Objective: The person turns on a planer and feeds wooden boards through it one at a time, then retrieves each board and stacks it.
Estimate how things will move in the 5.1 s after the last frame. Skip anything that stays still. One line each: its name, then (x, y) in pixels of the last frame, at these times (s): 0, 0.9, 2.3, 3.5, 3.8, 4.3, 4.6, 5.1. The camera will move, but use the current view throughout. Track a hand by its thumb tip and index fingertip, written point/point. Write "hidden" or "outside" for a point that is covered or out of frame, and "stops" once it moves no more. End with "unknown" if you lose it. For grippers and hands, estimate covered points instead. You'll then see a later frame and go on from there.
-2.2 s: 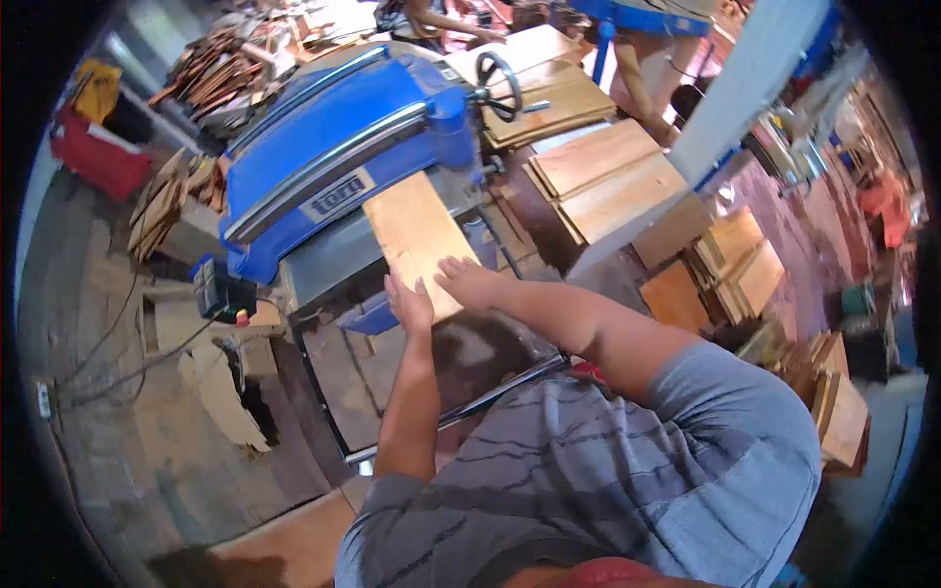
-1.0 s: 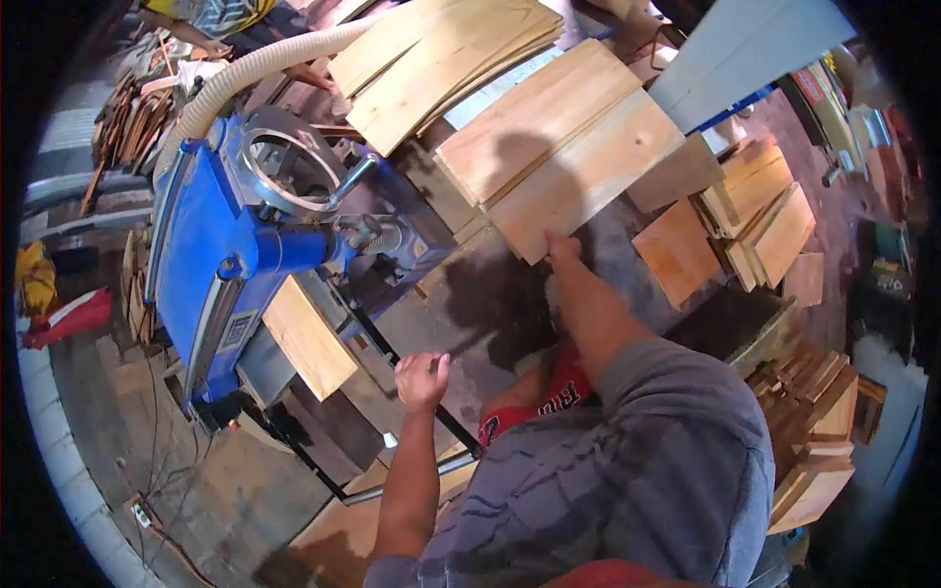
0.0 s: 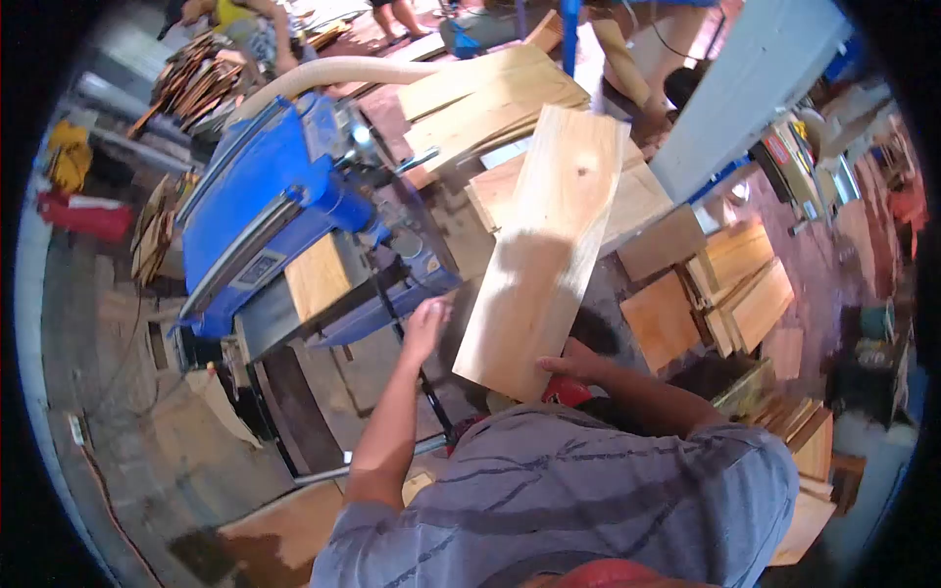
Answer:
light wooden board: (547, 247) (339, 403) (333, 361) (318, 331) (317, 318) (327, 306) (329, 299) (328, 285)
left hand: (437, 304)/(445, 303) (335, 396)/(339, 382) (352, 411)/(332, 393) (339, 391)/(329, 374) (337, 375)/(326, 358) (333, 353)/(326, 339) (331, 343)/(323, 329) (328, 322)/(321, 310)
right hand: (539, 361)/(534, 339) (415, 493)/(376, 462) (384, 430)/(353, 410) (360, 389)/(337, 367) (357, 382)/(332, 358) (384, 387)/(362, 363) (448, 411)/(450, 379) (544, 386)/(563, 360)

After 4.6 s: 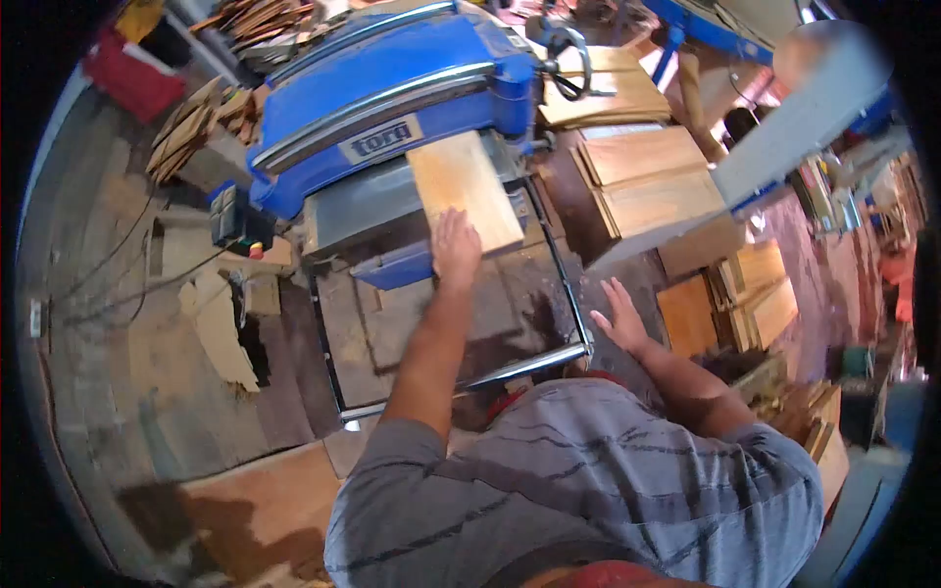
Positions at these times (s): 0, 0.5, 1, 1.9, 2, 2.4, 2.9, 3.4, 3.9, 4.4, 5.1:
light wooden board: (463, 191) (456, 181) (441, 163) (441, 163) (441, 163) (441, 163) (441, 163) hidden hidden hidden hidden
light wooden board: (665, 201) (665, 201) (668, 201) (699, 203) (704, 201) (691, 175) (517, 258) (486, 256) (476, 241) (472, 228) (476, 212)
left hand: (471, 228)/(462, 213) (470, 206)/(463, 194) (589, 234)/(583, 234) (589, 236)/(584, 235) (594, 227)/(584, 221) (678, 213)/(660, 189) (483, 256)/(481, 258) (508, 324)/(486, 288) (504, 357)/(507, 307) (509, 329)/(510, 271) (495, 301)/(503, 247)
right hand: (593, 315)/(603, 281) (646, 320)/(660, 301) (624, 237)/(621, 245) (689, 250)/(674, 248) (687, 267)/(673, 264) (673, 319)/(663, 307) (569, 349)/(566, 338) (537, 306)/(530, 311) (525, 279)/(518, 286) (517, 257)/(510, 265) (538, 265)/(538, 272)

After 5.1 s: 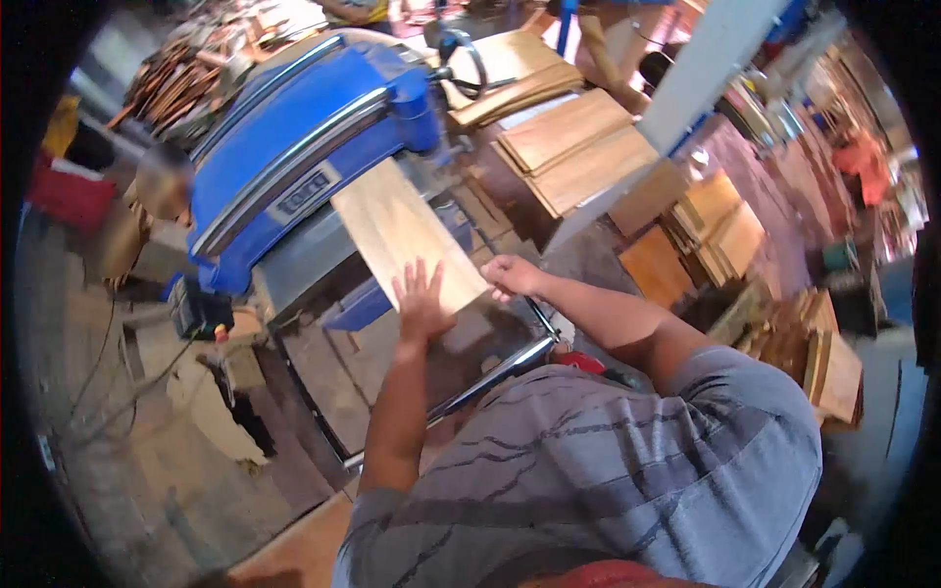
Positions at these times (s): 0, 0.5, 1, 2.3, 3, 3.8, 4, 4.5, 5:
light wooden board: (407, 238) (405, 227) (383, 194) (383, 194) (383, 194) (383, 194) (383, 194) hidden hidden
light wooden board: (597, 169) (597, 169) (599, 161) (606, 151) (412, 255) (441, 305) (442, 294) (432, 268) (424, 260)
left hand: (451, 318)/(442, 264) (444, 300)/(431, 241) (525, 217)/(516, 203) (517, 204)/(510, 213) (434, 256)/(450, 255) (459, 323)/(499, 310) (395, 328)/(424, 307) (463, 428)/(479, 433) (487, 451)/(498, 452)
right hand: (482, 271)/(485, 277) (581, 253)/(580, 261) (556, 196)/(558, 201) (620, 223)/(609, 219) (550, 389)/(518, 341) (533, 404)/(487, 389) (526, 384)/(484, 373) (495, 342)/(463, 332) (483, 329)/(446, 317)

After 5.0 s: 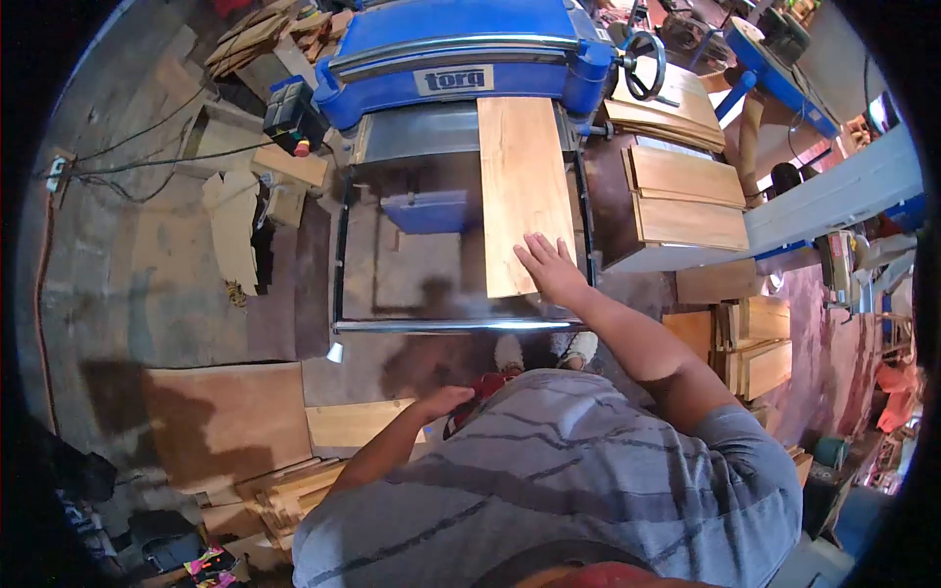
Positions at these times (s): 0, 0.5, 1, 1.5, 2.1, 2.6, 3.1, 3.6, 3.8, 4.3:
light wooden board: (526, 194) (523, 182) (519, 172) (524, 162) (533, 127) stops
light wooden board: (687, 176) (687, 176) (687, 176) (687, 176) (687, 176) (695, 177) (718, 185) (714, 219) (734, 231) (633, 268)
left hand: (473, 391)/(479, 400) (481, 379)/(482, 389) (510, 321)/(512, 325) (608, 272)/(603, 270) (621, 222)/(613, 221) (616, 227)/(611, 224) (611, 227)/(599, 225) (696, 241)/(693, 236) (746, 241)/(741, 245) (593, 235)/(611, 236)
right hand: (542, 279)/(520, 248) (542, 261)/(519, 225) (540, 240)/(516, 207) (567, 224)/(566, 191) (652, 191)/(657, 180) (640, 156)/(641, 147) (661, 210)/(658, 187) (715, 251)/(716, 216) (752, 287)/(761, 264) (697, 379)/(695, 364)

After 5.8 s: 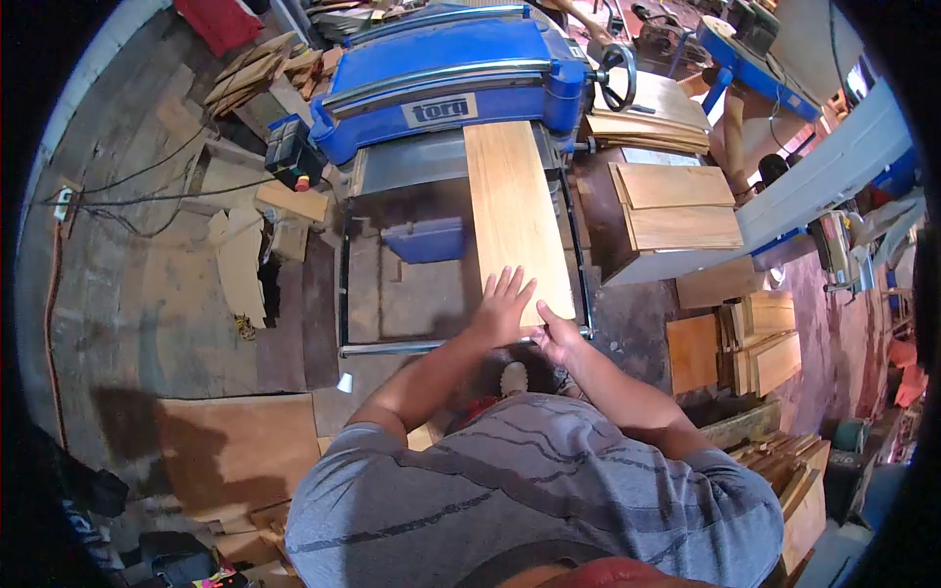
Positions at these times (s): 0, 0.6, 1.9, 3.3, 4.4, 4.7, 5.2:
light wooden board: (516, 223) (514, 207) (516, 183) (508, 140) stops
light wooden board: (673, 187) (673, 187) (673, 187) (695, 171) (680, 194) (579, 250) (511, 289)
left hand: (536, 331)/(534, 280) (512, 300)/(532, 257) (510, 252)/(532, 205) (615, 232)/(610, 231) (633, 236)/(627, 229) (531, 248)/(539, 257) (487, 274)/(478, 266)
right hand: (540, 303)/(533, 303) (535, 273)/(526, 277) (550, 325)/(552, 322) (652, 198)/(648, 207) (652, 333)/(651, 321) (607, 346)/(606, 337) (554, 328)/(544, 332)

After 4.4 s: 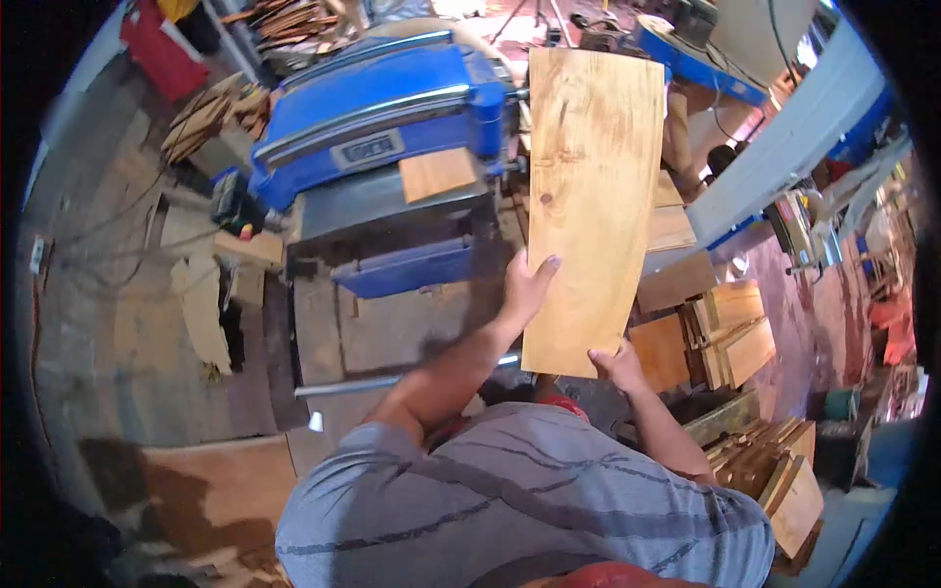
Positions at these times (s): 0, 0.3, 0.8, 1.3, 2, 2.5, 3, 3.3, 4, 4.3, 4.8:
light wooden board: (591, 210) (495, 272) (443, 313) (429, 285) (431, 251) (432, 239) (424, 230) (426, 222) (427, 210) (431, 207) (425, 192)
left hand: (555, 257)/(550, 250) (453, 282)/(466, 289) (423, 308)/(415, 301) (455, 392)/(444, 348) (470, 359)/(451, 305) unknown
right hand: (592, 350)/(591, 338) (544, 370)/(543, 360) (491, 356)/(483, 360) (480, 321)/(472, 325) (472, 296)/(465, 301) (469, 274)/(469, 280) (503, 307)/(500, 280) (506, 307)/(502, 294) (506, 307)/(504, 298) (504, 311)/(504, 296) (563, 280)/(562, 281)

